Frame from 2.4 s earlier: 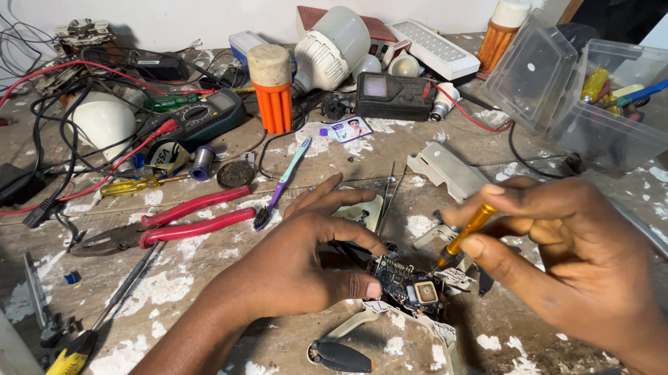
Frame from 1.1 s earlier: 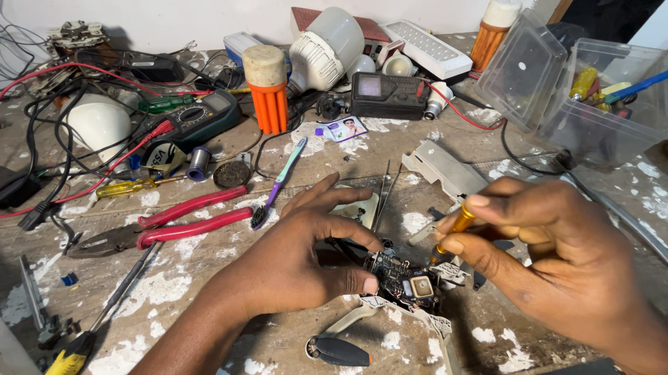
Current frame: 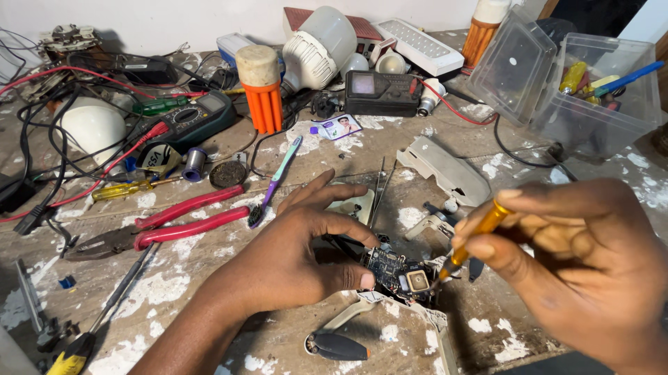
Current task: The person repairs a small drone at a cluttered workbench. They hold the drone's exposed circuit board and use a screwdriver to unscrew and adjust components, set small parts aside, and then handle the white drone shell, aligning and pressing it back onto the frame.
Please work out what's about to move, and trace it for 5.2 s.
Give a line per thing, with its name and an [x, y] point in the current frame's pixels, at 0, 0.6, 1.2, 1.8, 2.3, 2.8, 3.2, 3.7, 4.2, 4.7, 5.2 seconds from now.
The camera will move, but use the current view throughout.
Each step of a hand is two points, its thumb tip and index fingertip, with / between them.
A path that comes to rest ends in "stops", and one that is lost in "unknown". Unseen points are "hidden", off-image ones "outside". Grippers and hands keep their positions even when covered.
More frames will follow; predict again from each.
small gold precision screwdriver: [473, 239] [453, 257] [451, 256] [441, 269] [451, 258] [463, 226] [462, 221] [463, 223] [455, 225] [447, 223] [447, 222]
right hand: [488, 247]/[515, 200] [471, 263]/[493, 218] [470, 265]/[489, 217] [449, 290]/[466, 248] [450, 275]/[482, 228] [476, 229]/[506, 183] [478, 223]/[503, 178] [477, 226]/[507, 185] [472, 231]/[490, 193] [461, 238]/[475, 206] [454, 228]/[479, 196]

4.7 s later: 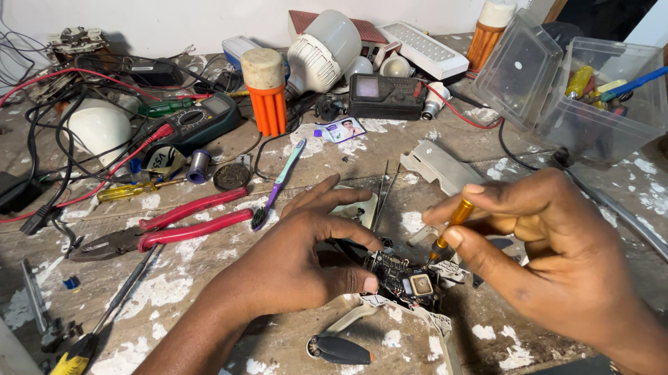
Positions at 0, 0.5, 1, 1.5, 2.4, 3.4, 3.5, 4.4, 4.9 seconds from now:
small gold precision screwdriver: [451, 229] [450, 228] [487, 229] [486, 254] [482, 275] stops
right hand: [465, 245]/[479, 212] [458, 235]/[484, 202] [500, 233]/[528, 185] [503, 263]/[532, 217] [504, 290]/[527, 251] [497, 283]/[524, 246] [489, 282]/[519, 242] [507, 283]/[526, 254] [514, 283]/[534, 253]

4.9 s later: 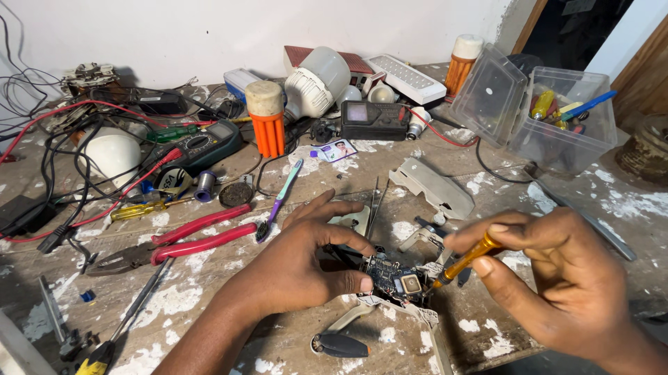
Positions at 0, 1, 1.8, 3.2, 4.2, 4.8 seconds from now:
small gold precision screwdriver: [460, 264] [454, 262] [413, 200] [439, 237] hidden hidden
small drone with exposed circuit board: [395, 279] [394, 278] [391, 273] [388, 265] [403, 276] [404, 275]
right hand: [488, 271]/[501, 244] [477, 269]/[484, 227] [414, 215]/[395, 197] [416, 257]/[407, 243] [412, 305]/[410, 261] [411, 300]/[413, 260]

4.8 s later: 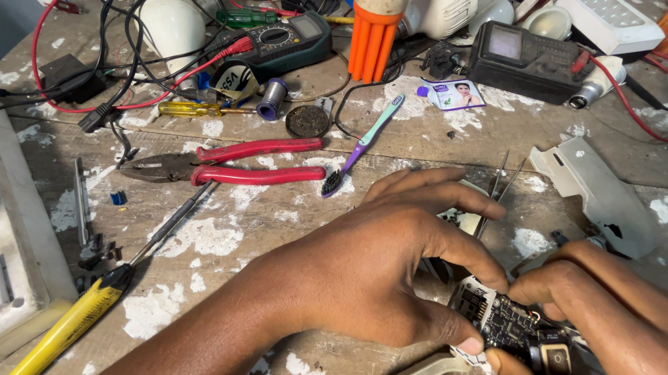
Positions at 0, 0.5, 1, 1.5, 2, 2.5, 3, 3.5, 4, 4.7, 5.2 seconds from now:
small gold precision screwdriver: hidden hidden outside outside outside outside [615, 188] [619, 199] [598, 200] [667, 171] [667, 171]
small drone with exposed circuit board: [517, 331] [498, 317] [504, 332] stops
off-white drone shell cover: [597, 194] [597, 194] [597, 194] [597, 194] [597, 194] [597, 194] [597, 194] [597, 194] [597, 194] [615, 176] outside
left hand: [459, 358]/[503, 294] [448, 347]/[491, 288] [450, 259]/[464, 194] [398, 162]/[391, 126] [396, 163]/[390, 127] [413, 184]/[403, 151] [407, 194]/[403, 154] [406, 200]/[402, 164] [410, 165]/[394, 150] [310, 81]/[295, 74] [336, 90]/[313, 78]
right hand: [496, 347]/[518, 294] [497, 332]/[508, 282] outside/[646, 119] outside [626, 166]/[645, 154] [587, 185]/[602, 162] [548, 208]/[553, 186] [550, 205]/[556, 188] [566, 182]/[576, 166] [579, 215]/[606, 148] outside

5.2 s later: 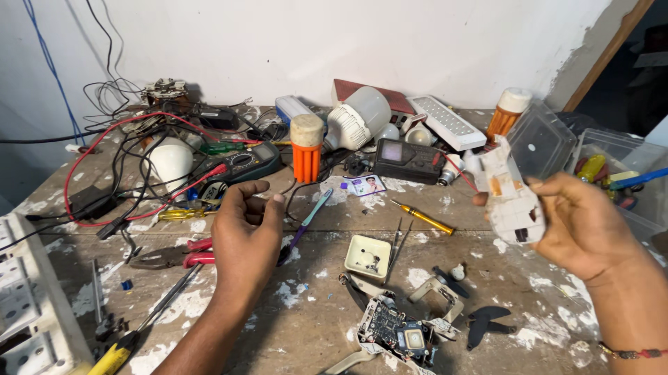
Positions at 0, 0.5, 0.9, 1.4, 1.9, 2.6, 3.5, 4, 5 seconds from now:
off-white drone shell cover: [509, 195] [501, 198] [494, 203] [466, 217] [461, 199] [451, 206] [419, 229] [400, 233] [457, 222]
left hand: [278, 196]/[266, 190] [292, 205]/[283, 194] [297, 207]/[287, 196] [306, 210]/[296, 197] [274, 199]/[265, 195] [290, 204]/[281, 195] [345, 248]/[338, 223] [356, 258]/[351, 235] [328, 233]/[318, 223]
right hand: [530, 182]/[495, 173] [534, 182]/[490, 174] [523, 181]/[475, 182] [490, 202]/[461, 201] [461, 220]/[476, 180] [445, 237]/[452, 175] [436, 257]/[433, 191] [432, 269]/[425, 204] [464, 243]/[485, 197]

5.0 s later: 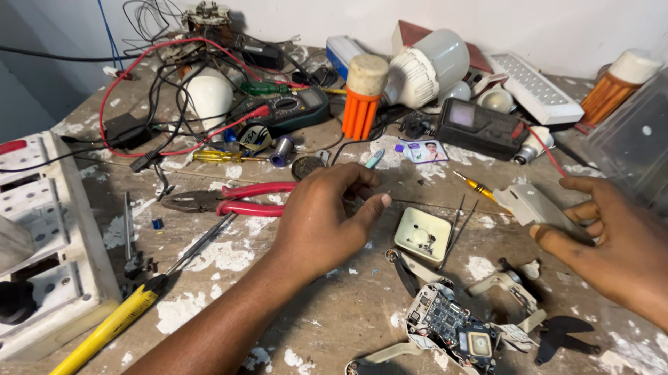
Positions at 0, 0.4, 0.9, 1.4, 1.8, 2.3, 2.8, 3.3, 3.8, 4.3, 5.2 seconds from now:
small drone with exposed circuit board: [453, 328] [453, 328] [454, 321] [456, 325] [458, 322] [459, 327] [458, 324] [456, 325] [466, 325] [476, 338] [489, 333]
off-white drone shell cover: [541, 211] [539, 222] [522, 217] stops
left hand: [383, 202]/[371, 188] [389, 206]/[375, 193] [401, 313]/[419, 272] [404, 340]/[429, 288] [414, 344]/[437, 287] [414, 342]/[439, 290] [407, 333]/[438, 287] [411, 338]/[443, 285] [421, 333]/[441, 267] [420, 334]/[447, 273] [426, 338]/[449, 285]
right hand: [538, 236]/[576, 185] [528, 252]/[562, 199] [481, 345]/[476, 285] [482, 342]/[470, 290] [474, 338]/[477, 294] [479, 319]/[475, 293] [452, 336]/[469, 300] [475, 325]/[473, 297] [485, 345]/[487, 309] [505, 363]/[498, 334] [499, 364]/[489, 323]

